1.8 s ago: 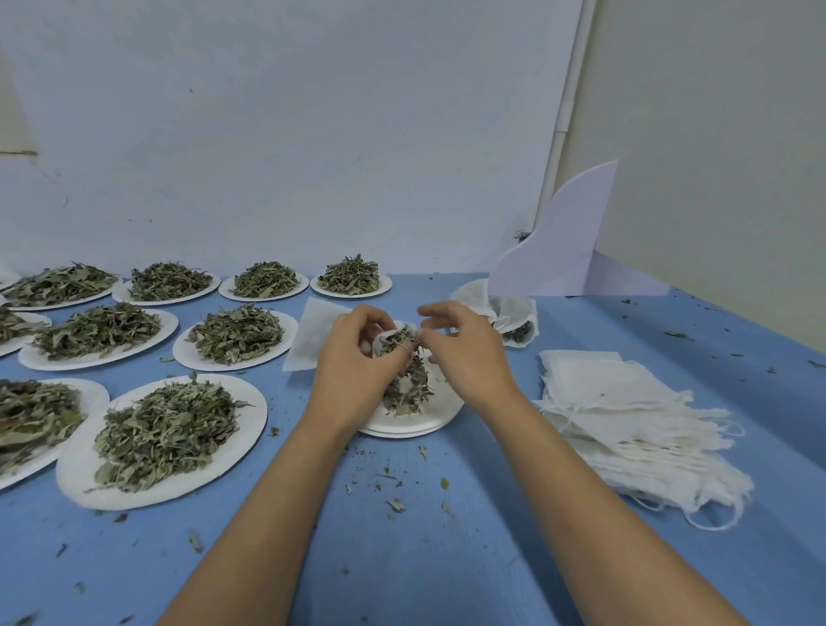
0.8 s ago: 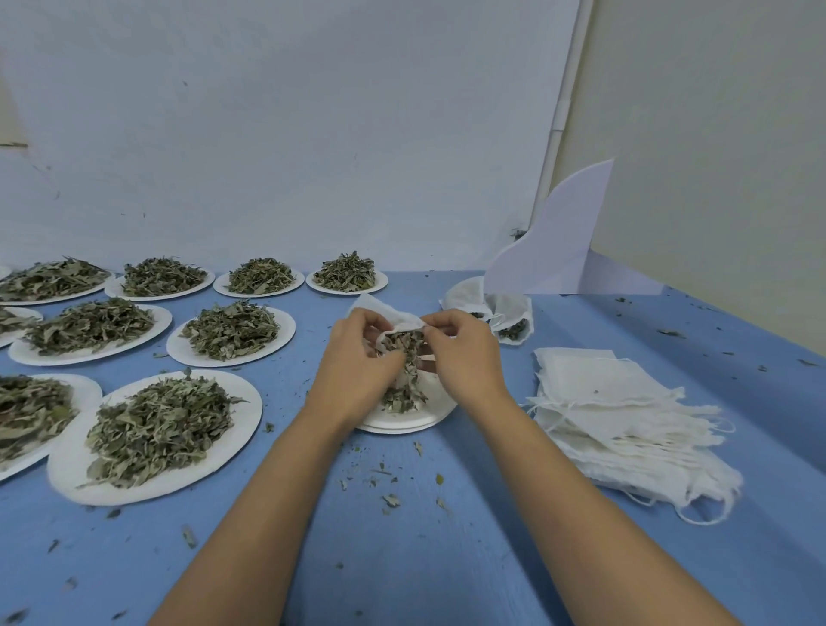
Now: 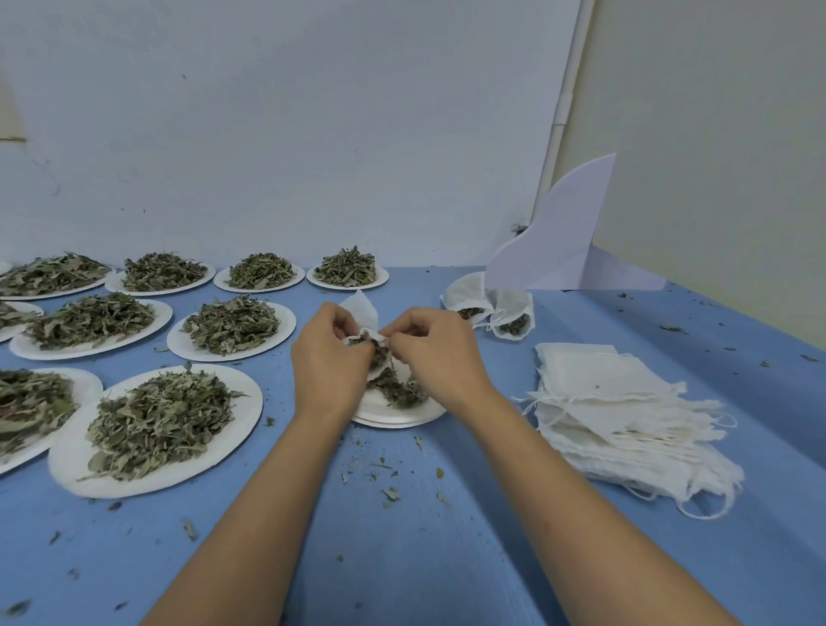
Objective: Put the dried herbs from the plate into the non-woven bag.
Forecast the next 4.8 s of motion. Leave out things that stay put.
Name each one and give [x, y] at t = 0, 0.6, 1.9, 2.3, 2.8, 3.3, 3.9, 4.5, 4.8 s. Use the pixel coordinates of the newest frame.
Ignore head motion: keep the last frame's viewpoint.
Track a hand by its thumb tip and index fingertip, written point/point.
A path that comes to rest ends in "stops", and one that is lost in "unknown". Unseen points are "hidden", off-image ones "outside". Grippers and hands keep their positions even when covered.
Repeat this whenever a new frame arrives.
white non-woven drawstring bag: [363, 325] [385, 320] [348, 313] [345, 307] [349, 311] stops
small heap of dried herbs: [398, 386] [398, 386] [383, 375] [374, 368] [374, 372] [375, 373] [387, 376] [379, 377] [361, 389]
left hand: [362, 340]/[357, 332] [385, 338]/[382, 320] [357, 306]/[329, 314] [354, 302]/[325, 310] [355, 304]/[328, 311] stops
right hand: [392, 339]/[377, 338] [413, 328]/[407, 325] [373, 397]/[414, 381] [374, 349]/[391, 335] [363, 374]/[352, 366] [347, 375]/[350, 354] [407, 373]/[390, 331] [373, 395]/[360, 344] [370, 390]/[340, 371]

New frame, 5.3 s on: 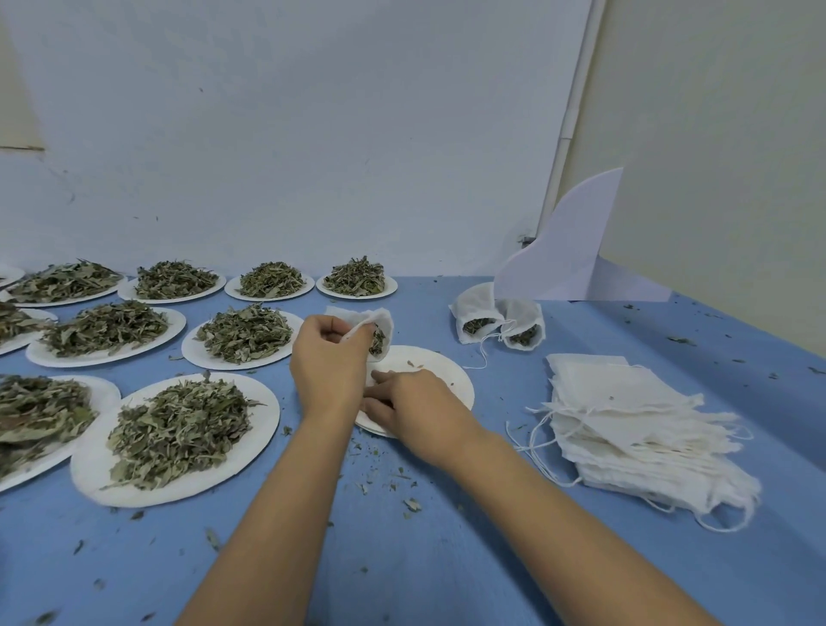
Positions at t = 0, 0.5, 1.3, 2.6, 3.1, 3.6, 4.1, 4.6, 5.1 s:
white non-woven drawstring bag: [369, 328] [368, 325] [371, 328] [358, 317] [343, 320] [384, 320] stops
small heap of dried herbs: [383, 394] [390, 388] [381, 393] [420, 352] [411, 336] [411, 331] [400, 325] [390, 336] [387, 333]
left hand: [369, 317]/[348, 327] [370, 317]/[349, 329] [373, 320]/[353, 326] [422, 355]/[414, 347] [407, 333]/[392, 340] [421, 336]/[396, 335] [410, 327]/[384, 332] [382, 332]/[371, 338] [386, 327]/[364, 337]
right hand: [361, 400]/[358, 406] [368, 394]/[378, 350] [380, 384]/[377, 389] [420, 348]/[410, 362] [419, 347]/[395, 337] [413, 346]/[414, 336] [414, 348]/[405, 325] [424, 378]/[404, 372] [409, 405]/[388, 399]

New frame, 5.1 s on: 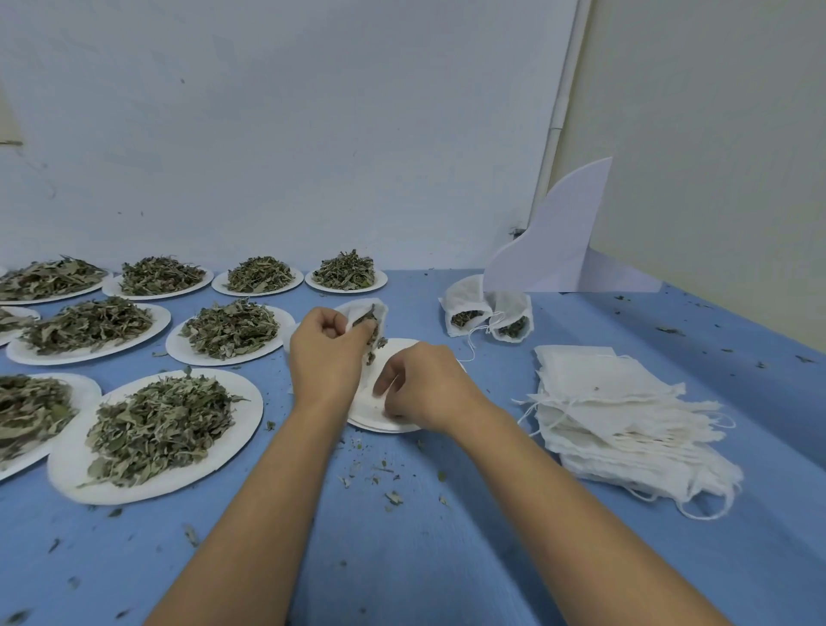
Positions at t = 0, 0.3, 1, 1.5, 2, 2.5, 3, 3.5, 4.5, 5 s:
white non-woven drawstring bag: [361, 316] [373, 318] [368, 308] [371, 311] [366, 315] [387, 316] [397, 304] [388, 311] [390, 318] [412, 305]
small heap of dried herbs: [370, 327] [390, 327] [373, 312] [375, 316] [383, 311] [392, 305] [401, 299] [391, 312] [393, 309] [415, 298]
left hand: [369, 321]/[347, 330] [389, 317]/[370, 326] [359, 307]/[352, 315] [359, 310]/[353, 318] [408, 321]/[398, 330] [397, 314]/[389, 325] [386, 291]/[372, 302] [399, 283]/[377, 302] [386, 292]/[374, 301] [416, 310]/[399, 288]
right hand: [394, 398]/[373, 393] [404, 321]/[408, 297] [404, 349]/[397, 328] [405, 360]/[386, 358] [414, 325]/[410, 284] [403, 322]/[407, 297] [415, 286]/[412, 293] [407, 300]/[399, 305] [405, 289]/[397, 257] [431, 285]/[422, 286]

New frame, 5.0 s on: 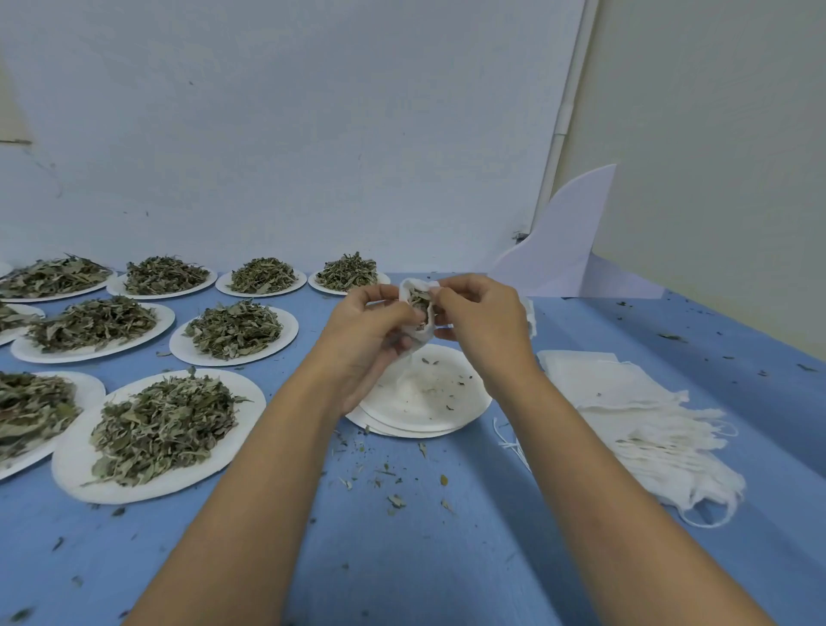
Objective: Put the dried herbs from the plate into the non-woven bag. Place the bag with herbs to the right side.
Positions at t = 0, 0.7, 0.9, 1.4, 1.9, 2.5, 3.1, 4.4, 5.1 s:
white non-woven drawstring bag: [417, 308] [383, 327] [390, 327] [406, 330] [408, 337] [400, 340] [405, 346] [477, 293] [486, 291]
small heap of dried herbs: [419, 302] [382, 323] [387, 322] [402, 321] [401, 341] [400, 333] [405, 356] [483, 315] [495, 316]
white non-woven drawstring bag: [596, 379] [596, 379] [596, 379] [596, 379] [596, 379] [596, 379] [596, 379] [596, 379] [616, 387]
left hand: [420, 314]/[404, 292] [362, 324]/[358, 314] [367, 323]/[364, 319] [415, 327]/[388, 317] [417, 316]/[403, 306] [399, 319]/[388, 319] [401, 329]/[396, 313] [430, 303]/[437, 284] [499, 346]/[520, 338]
right hand: [436, 289]/[427, 290] [404, 318]/[403, 324] [405, 313]/[411, 319] [410, 311]/[417, 321] [412, 313]/[426, 318] [411, 323]/[422, 322] [407, 331]/[410, 301] [504, 320]/[496, 300] [565, 377]/[562, 373]

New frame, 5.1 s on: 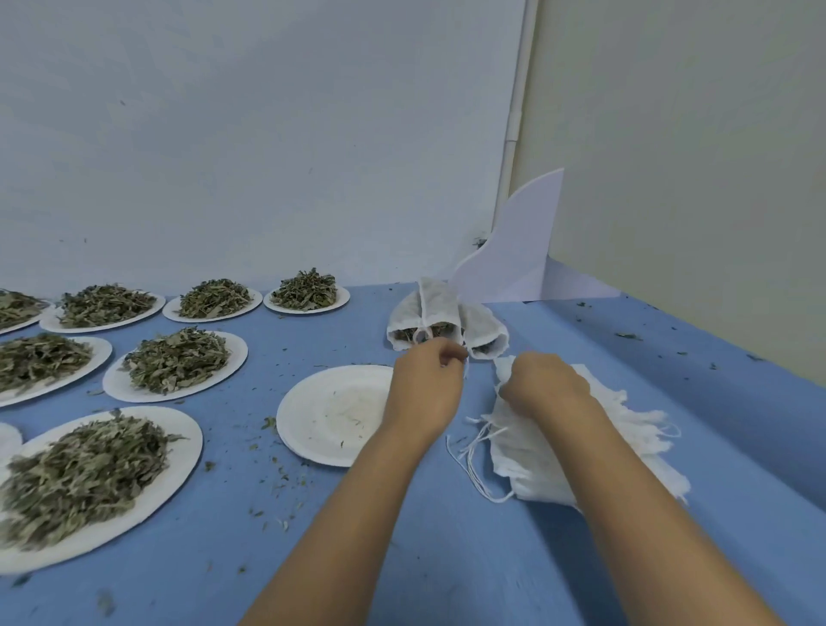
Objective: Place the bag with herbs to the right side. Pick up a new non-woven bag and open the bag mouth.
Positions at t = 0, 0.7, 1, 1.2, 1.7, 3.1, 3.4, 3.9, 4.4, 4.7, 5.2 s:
white non-woven drawstring bag: [568, 394] [474, 319] [371, 337] [324, 361] [349, 350] [367, 347] [371, 341] [363, 340] [331, 332] [320, 326] [290, 299]
left hand: [447, 361]/[468, 352] [423, 323]/[404, 307] [336, 319]/[342, 327] [278, 327]/[277, 331] [350, 330]/[334, 298] [356, 348]/[352, 339] [351, 336]/[344, 353] [372, 347]/[360, 352] [314, 354]/[346, 377] [303, 362]/[311, 321] [255, 298]/[264, 310]
right hand: [518, 386]/[517, 383] [479, 283]/[472, 307] [410, 287]/[380, 313] [371, 335]/[372, 323] [371, 358]/[368, 346] [392, 344]/[392, 346] [389, 348]/[401, 349] [363, 344]/[384, 335] [353, 351]/[363, 365] [338, 321]/[322, 307] [322, 301]/[311, 302]

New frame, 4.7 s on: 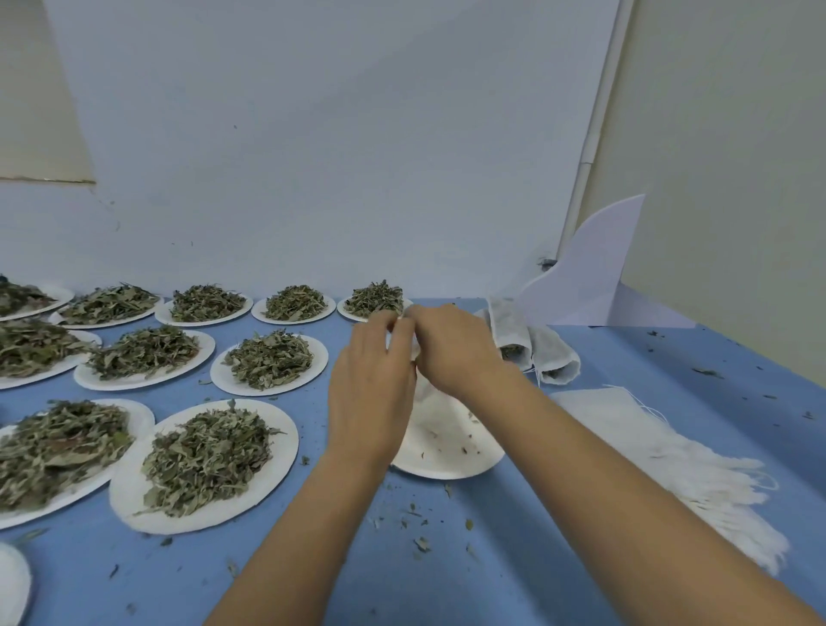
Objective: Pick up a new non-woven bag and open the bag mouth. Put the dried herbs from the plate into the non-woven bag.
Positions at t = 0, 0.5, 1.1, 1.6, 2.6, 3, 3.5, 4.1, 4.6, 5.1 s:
white non-woven drawstring bag: [412, 343] [381, 316] [346, 267] [347, 267] [349, 286] [345, 279] [372, 316] [373, 343] [371, 343] [355, 327]
paper plate of dried herbs: [373, 301] [373, 301] [373, 301] [373, 301] [388, 334] [387, 329] [422, 375] [435, 424] [427, 417] [411, 417]
left hand: [392, 375]/[403, 338] [349, 311]/[354, 322] [316, 272]/[323, 268] [322, 278]/[325, 275] [327, 298]/[328, 297] [321, 289]/[324, 290] [336, 325]/[351, 338] [342, 366]/[360, 375] [339, 365]/[359, 369] [332, 339]/[321, 321]
right hand: [424, 339]/[409, 324] [406, 317]/[394, 317] [392, 328]/[386, 326] [391, 334]/[390, 325] [437, 329]/[436, 331] [436, 328]/[435, 331] [488, 369]/[486, 374] [500, 390]/[490, 388] [493, 371]/[489, 360] [414, 395]/[410, 370]

